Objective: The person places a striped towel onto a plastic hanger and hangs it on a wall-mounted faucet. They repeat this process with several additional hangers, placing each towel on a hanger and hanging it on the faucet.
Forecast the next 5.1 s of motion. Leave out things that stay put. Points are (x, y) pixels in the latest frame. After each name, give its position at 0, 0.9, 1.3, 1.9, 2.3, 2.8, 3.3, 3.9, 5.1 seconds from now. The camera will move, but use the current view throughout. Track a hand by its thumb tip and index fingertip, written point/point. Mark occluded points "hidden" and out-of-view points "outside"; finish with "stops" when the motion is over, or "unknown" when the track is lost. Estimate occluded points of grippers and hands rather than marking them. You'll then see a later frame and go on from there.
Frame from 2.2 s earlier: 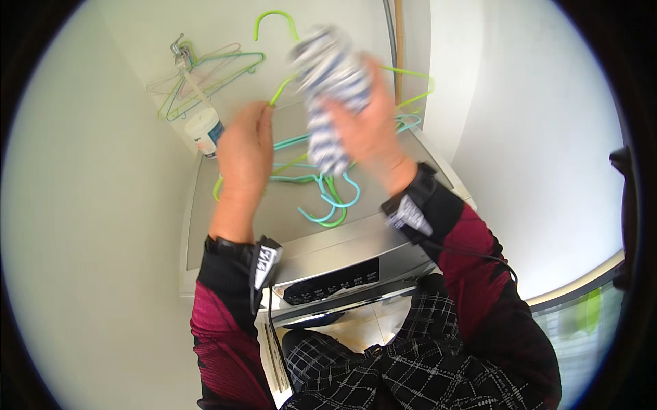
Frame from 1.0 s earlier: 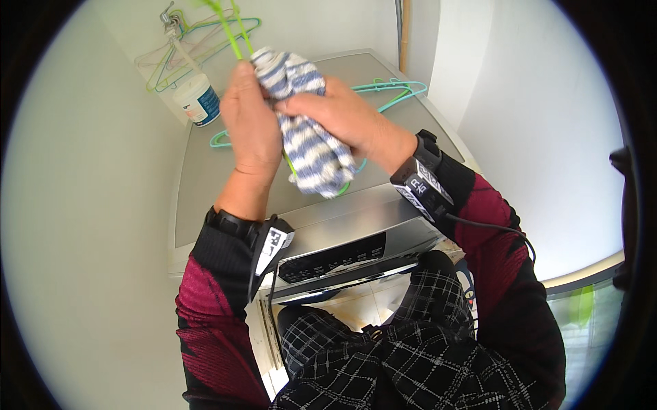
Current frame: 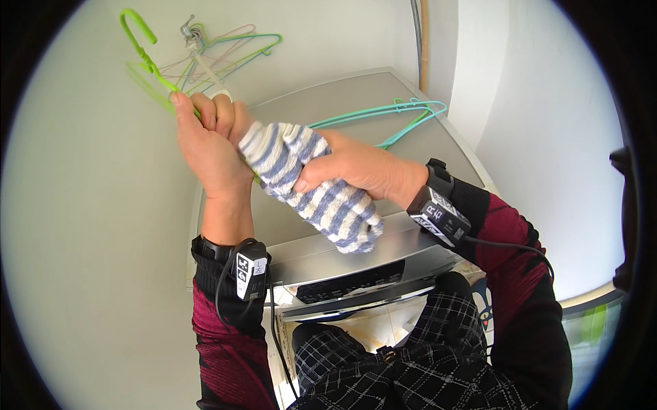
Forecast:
blue and white striped towel: (310, 187) (312, 171) (324, 159) (367, 93) (400, 62) (408, 68) (355, 129) (400, 76) (409, 100)
lime green plastic hanger: (195, 111) (212, 47) (236, 41) (324, 53) (356, 52) (332, 52) (308, 42) (326, 70) (303, 170)
left hand: (181, 95)/(207, 130) (227, 92)/(246, 108) (274, 116)/(277, 110) (287, 148)/(309, 111) (308, 143)/(319, 117) (302, 148)/(318, 128) (292, 134)/(286, 139) (293, 146)/(298, 146) (266, 114)/(286, 114)
right hand: (295, 182)/(281, 169) (295, 155)/(285, 135) (309, 151)/(297, 138) (353, 76)/(346, 70) (394, 44)/(390, 41) (402, 36)/(390, 37) (333, 106)/(320, 95) (397, 53)/(390, 48) (393, 78)/(390, 67)

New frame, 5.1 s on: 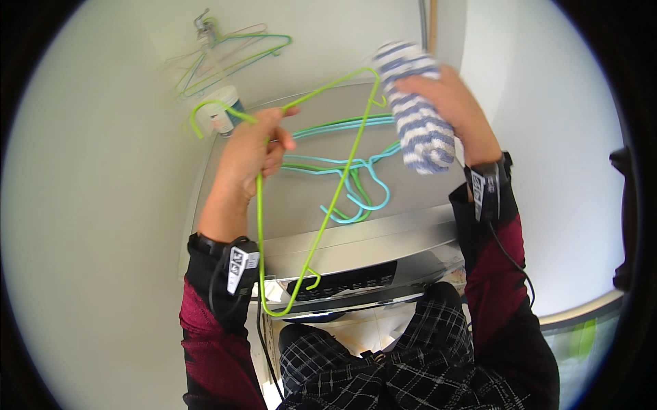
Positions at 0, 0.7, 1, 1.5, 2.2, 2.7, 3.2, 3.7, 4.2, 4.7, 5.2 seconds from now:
blue and white striped towel: (416, 109) (396, 113) (328, 126) (423, 83) (429, 159) (424, 183) stops
lime green plastic hanger: (308, 169) (322, 192) (313, 190) (299, 176) (288, 155) (282, 160) (306, 143) (393, 104) (575, 213) (510, 213) (468, 232)
left hand: (278, 111)/(296, 114) (331, 136)/(344, 142) (305, 134)/(318, 142) (279, 119)/(302, 119) (247, 106)/(267, 96) (240, 110)/(261, 95) (256, 108)/(272, 100) (327, 113)/(324, 92) (279, 110)/(295, 111) (243, 123)/(256, 134) (231, 126)/(241, 136)
right hand: (401, 88)/(399, 77) (385, 94)/(396, 77) (335, 131)/(334, 87) (420, 63)/(416, 62) (415, 139)/(408, 111) (404, 176)/(386, 131) (332, 254)/(332, 229) (432, 137)/(424, 122) (568, 240)/(556, 233) (502, 248)/(502, 251) (471, 260)/(475, 258)

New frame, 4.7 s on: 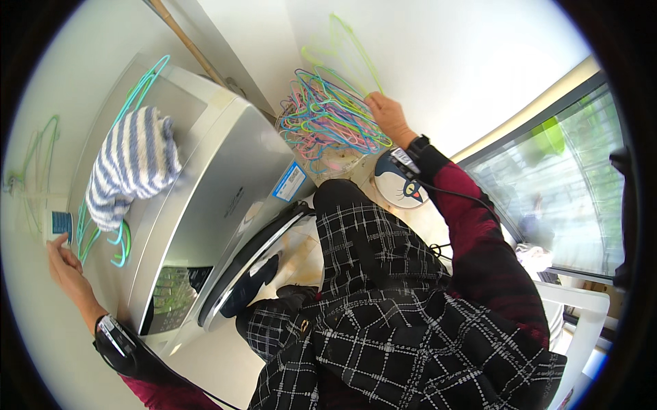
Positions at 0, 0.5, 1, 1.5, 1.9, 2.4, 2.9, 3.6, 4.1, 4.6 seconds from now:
blue and white striped towel: (133, 164) (133, 164) (133, 164) (133, 164) (126, 167) (64, 99) (41, 167) (99, 80) (83, 91) (53, 97)
lime green plastic hanger: (349, 59) (325, 107) (324, 104) hidden hidden hidden hidden hidden hidden hidden
light blue plastic hanger: (125, 123) (125, 123) (125, 123) (125, 123) (125, 123) (113, 164) (67, 186) (48, 161) (59, 151) (63, 146)
left hand: (50, 244)/(64, 234) (49, 251)/(62, 243) (48, 250)/(61, 240) (49, 234)/(68, 228) (88, 211)/(86, 195) (102, 201)/(99, 198) (48, 224)/(48, 226) (33, 206)/(24, 208) (38, 182)/(34, 169) (51, 179)/(45, 167)
right hand: (366, 99)/(370, 102) (350, 130)/(352, 125) (356, 127)/(358, 117) (301, 28)/(294, 22) (136, 183)/(113, 154) (47, 83)/(53, 79) (42, 171)/(35, 139) (90, 69)/(96, 65) (72, 71)/(77, 80) (60, 54)/(45, 76)

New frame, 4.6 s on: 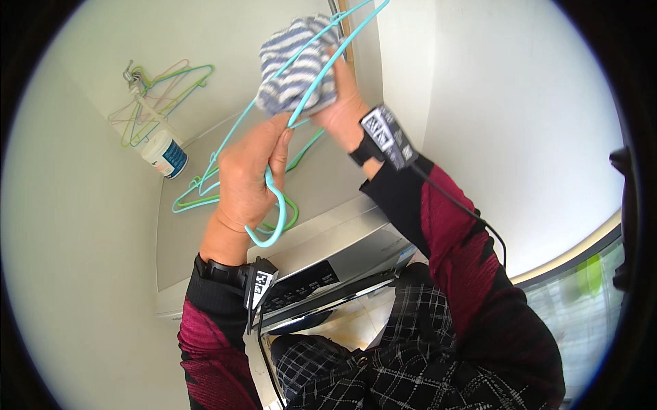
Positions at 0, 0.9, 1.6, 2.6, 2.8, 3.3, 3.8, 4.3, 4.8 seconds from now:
blue and white striped towel: (298, 68) (281, 194) (314, 93) (346, 79) (316, 99) (340, 104) (306, 115) (285, 129) (294, 120)
light blue plastic hanger: (272, 111) (253, 119) (240, 144) (251, 119) (230, 156) (185, 150) (192, 146) (203, 143) (209, 146)
left hand: (286, 131)/(289, 117) (252, 130)/(245, 149) (265, 135)/(250, 145) (282, 128)/(235, 112) (212, 118)/(241, 101) (152, 127)/(201, 142) (147, 126)/(187, 159) (177, 119)/(203, 166) (186, 122)/(207, 171)
right hand: (321, 41)/(294, 41) (243, 158)/(244, 150) (329, 62)/(309, 65) (356, 59)/(323, 51) (326, 76)/(303, 75) (338, 91)/(320, 92) (295, 101)/(301, 88) (276, 121)/(288, 94) (284, 109)/(283, 92)

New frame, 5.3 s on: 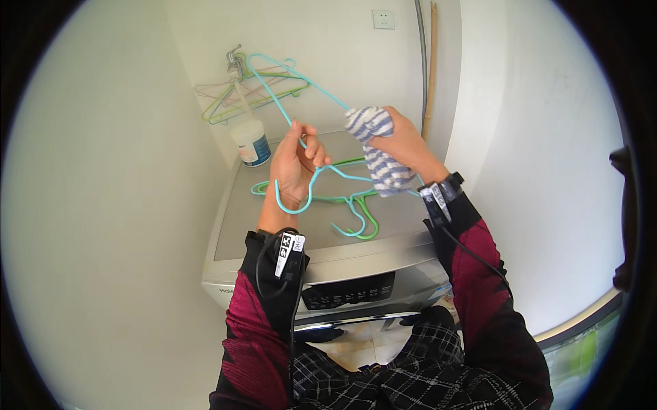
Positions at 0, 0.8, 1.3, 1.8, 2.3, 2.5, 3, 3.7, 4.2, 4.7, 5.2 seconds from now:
blue and white striped towel: (380, 152) (340, 144) (361, 126) (342, 154) (408, 211) (401, 204) (412, 201) stops
light blue plastic hanger: (328, 133) (354, 167) (366, 160) (368, 167) (347, 150) (342, 145) (338, 135) (498, 225) (465, 258) (465, 260) hidden
left hand: (291, 120)/(315, 137) (298, 130)/(310, 144) (314, 137)/(325, 148) (316, 139)/(330, 142) (262, 134)/(281, 132) (256, 135)/(275, 129) (249, 123)/(274, 116) (281, 126)/(302, 134) (275, 142)/(289, 146) (274, 141)/(286, 146) (288, 130)/(296, 139)
right hand: (369, 140)/(374, 118) (329, 132)/(334, 110) (343, 113)/(337, 89) (333, 136)/(315, 129) (403, 204)/(394, 185) (391, 209)/(388, 186) (409, 162)/(412, 161) (511, 250)/(509, 260) (473, 270)/(475, 276) (468, 283)/(472, 278) (504, 224)/(502, 221)

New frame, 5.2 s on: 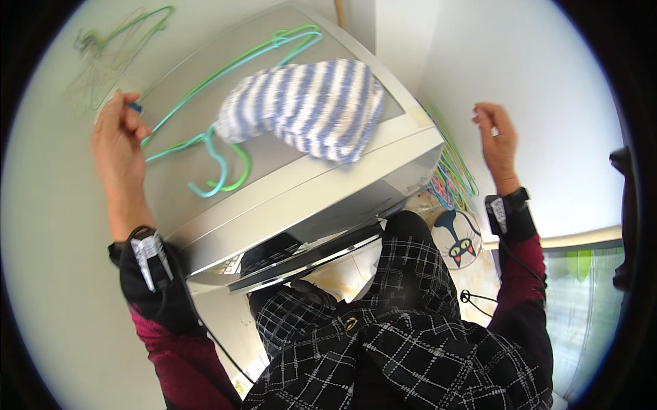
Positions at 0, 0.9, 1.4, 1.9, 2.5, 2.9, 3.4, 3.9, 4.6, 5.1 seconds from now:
blue and white striped towel: (306, 107) outside (97, 90) outside outside (147, 126) (218, 4) (218, 7) (176, 90) (258, 57)
light blue plastic hanger: (210, 108) (203, 107) (136, 87) (155, 87) (153, 86) (111, 83) (150, 69) (167, 95) (209, 79) (126, 142)
left hand: (115, 95)/(134, 95) (207, 110)/(207, 103) (118, 102)/(115, 96) (142, 97)/(142, 93) (124, 107)/(120, 110) (100, 117)/(93, 118) (152, 102)/(133, 109) (122, 101)/(126, 104) (120, 100)/(141, 69) (56, 152)/(61, 118)
right hand: (481, 115)/(478, 110) outside (128, 81)/(104, 33) outside outside (136, 90)/(136, 86) outside outside (161, 50)/(158, 60) (231, 42)/(244, 34)

